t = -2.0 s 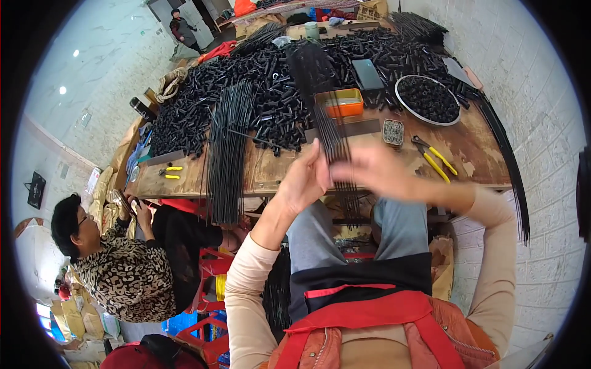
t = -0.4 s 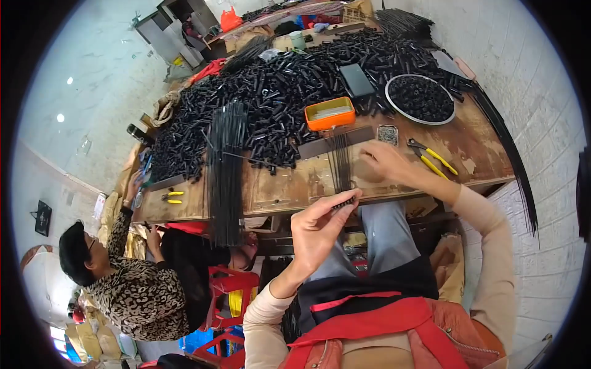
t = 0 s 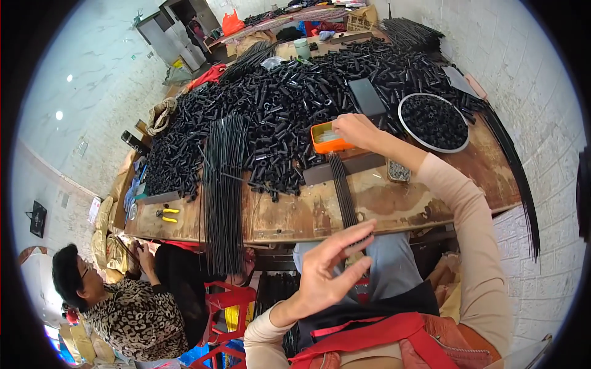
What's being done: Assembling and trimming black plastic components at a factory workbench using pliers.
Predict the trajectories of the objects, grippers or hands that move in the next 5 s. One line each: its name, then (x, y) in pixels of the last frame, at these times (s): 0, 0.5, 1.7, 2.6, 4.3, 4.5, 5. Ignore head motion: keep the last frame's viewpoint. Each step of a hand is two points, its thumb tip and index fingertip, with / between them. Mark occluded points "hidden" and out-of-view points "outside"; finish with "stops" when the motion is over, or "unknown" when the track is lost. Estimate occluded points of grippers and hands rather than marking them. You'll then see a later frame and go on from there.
bundle of black umbrella ribs: (347, 205) (341, 191) (346, 234) (345, 235) (347, 202) stops
thin metal wire: hidden hidden (360, 215) (364, 212) (372, 261) stops
left hand: (364, 262)/(370, 229) (361, 241)/(353, 198) (346, 217)/(350, 203) (346, 221)/(350, 203) (341, 231)/(369, 207) (341, 230)/(368, 208) (342, 237)/(366, 208)
right hand: (340, 130)/(341, 130) (343, 126)/(342, 124) (393, 219)/(361, 207) (401, 215)/(383, 205) (344, 123)/(344, 124) (343, 142)/(339, 140) (363, 156)/(347, 147)

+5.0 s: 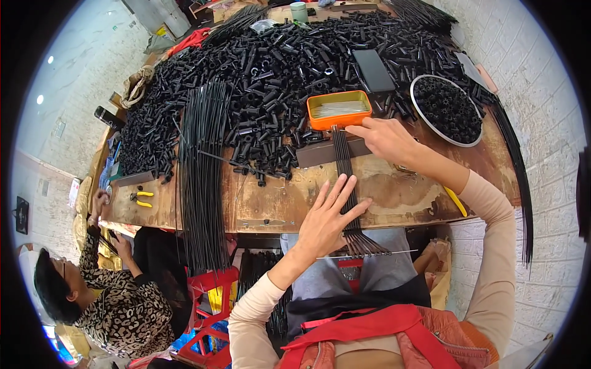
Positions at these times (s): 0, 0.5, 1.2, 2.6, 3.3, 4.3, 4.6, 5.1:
bundle of black umbrella ribs: (346, 186) (346, 186) (346, 187) (352, 237) hidden (352, 239) hidden hidden
thin metal wire: (369, 255) (363, 255) (365, 252) (356, 338) hidden (359, 340) hidden hidden
left hand: (338, 228)/(369, 199) (336, 225)/(368, 200) (338, 226)/(370, 199) (336, 239)/(371, 211) unknown
right hand: (368, 138)/(351, 127) (373, 141)/(356, 129) (361, 132)/(356, 128) (364, 136)/(351, 131) (360, 139)/(348, 133) (357, 137)/(350, 134) (357, 135)/(349, 132) (353, 136)/(347, 132)

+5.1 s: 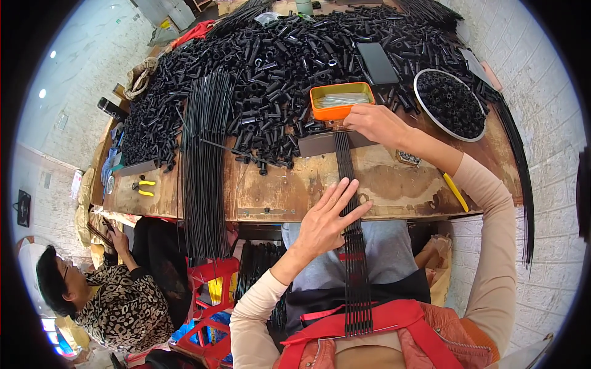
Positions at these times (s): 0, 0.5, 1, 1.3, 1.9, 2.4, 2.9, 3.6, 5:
bundle of black umbrella ribs: hidden hidden (354, 231) (353, 222) (352, 202) (418, 183) (525, 162) (362, 214) (362, 221)
thin metal wire: hidden hidden (360, 332) (362, 310) (364, 261) hidden hidden hidden hidden
right hand: (355, 127)/(349, 123) (371, 126)/(369, 122) (373, 126)/(369, 122) (372, 125)/(366, 121) (358, 264)/(335, 240) (462, 66)/(426, 71) (403, 194)/(410, 181) (361, 226)/(354, 240) (355, 228)/(351, 223)

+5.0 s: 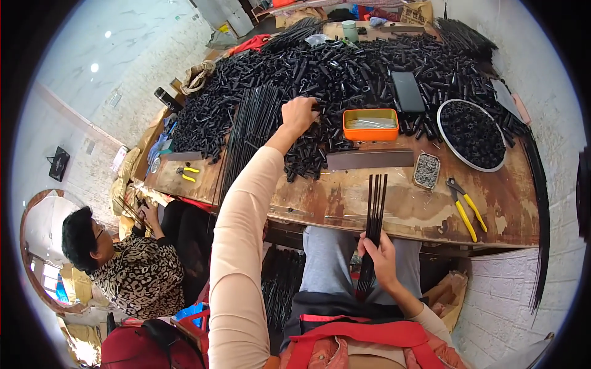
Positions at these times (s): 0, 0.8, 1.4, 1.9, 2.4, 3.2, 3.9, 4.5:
bundle of black umbrella ribs: (373, 235) (375, 230) (374, 232) (372, 231) (371, 232) (368, 229) (359, 274) (358, 276)
black plastic runner sleeve: hidden hidden (265, 175) (275, 164) (274, 164) (280, 174) (283, 220) (306, 226)
slim black plastic notched tube: hidden hidden hidden (280, 173) (280, 174) (287, 189) (296, 209) (316, 214)
left hand: (315, 115)/(312, 107) (264, 172)/(263, 167) (259, 173)/(256, 174) (279, 165)/(271, 161) (277, 169)/(273, 165) (299, 173)/(300, 172) (304, 211)/(309, 209) (316, 216)/(322, 215)
right hand: (365, 241)/(362, 236) (367, 237)/(364, 233) (367, 234)/(365, 231) (365, 234)/(363, 230) (365, 231)/(362, 227) (361, 232)/(358, 228) (353, 267)/(351, 263) (349, 268)/(349, 266)

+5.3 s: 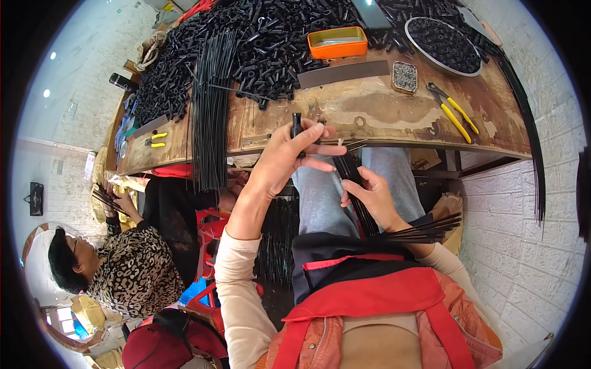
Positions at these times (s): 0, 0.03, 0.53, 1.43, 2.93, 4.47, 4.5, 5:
black plastic runner sleeve: (296, 128) (299, 130) (280, 145) (299, 157) (302, 167) (330, 132) (331, 131) (327, 132)
slim black plastic notched tube: (292, 137) (292, 137) (287, 141) (317, 145) (330, 150) hidden hidden (335, 149)
left hand: (318, 125)/(325, 136) (320, 127)/(327, 137) (284, 143)/(276, 137) (315, 146)/(321, 143) (331, 164)/(329, 149) (351, 132)/(362, 131) (355, 138)/(364, 137) (327, 140)/(332, 131)
right hand: (346, 182)/(345, 183) (345, 183)/(344, 183) (345, 184)/(345, 185) (347, 184)/(347, 184) (347, 180)/(348, 180) (355, 175)/(343, 166) stops

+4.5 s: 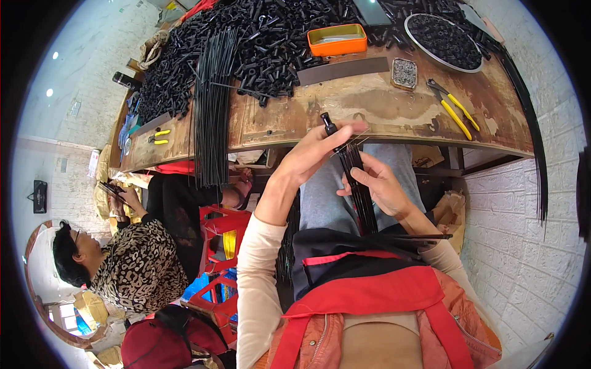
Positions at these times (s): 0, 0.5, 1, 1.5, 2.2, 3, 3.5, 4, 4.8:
bundle of black umbrella ribs: (359, 189) (355, 187) (356, 188) (355, 189) (355, 189) (352, 190) (339, 188) (340, 181) (337, 180)
thin metal wire: (349, 146) (344, 149) (347, 146) (344, 147) (346, 146) (343, 148) (346, 149) (346, 145) (337, 141)
black plastic runner sleeve: (330, 126) (325, 127) (329, 127) (325, 131) (326, 132) (323, 134) (321, 134) (317, 131) (311, 132)
slim black plastic notched tube: hidden (333, 145) (336, 145) (334, 148) (334, 149) (331, 152) (329, 154) (327, 149) (322, 150)
left hand: (352, 134)/(363, 133) (326, 135)/(331, 126) (328, 136)/(331, 124) (325, 142)/(320, 127) (328, 154)/(319, 144) (325, 154)/(316, 127) (325, 165)/(322, 148) (324, 157)/(326, 140) (316, 160)/(321, 137)
right hand: (354, 170)/(343, 161) (350, 170)/(339, 160) (351, 168)/(340, 158) (349, 168)/(338, 158) (349, 169)/(337, 157) (346, 172)/(334, 163) (343, 174)/(335, 154) (341, 173)/(340, 165) (338, 167)/(339, 167)

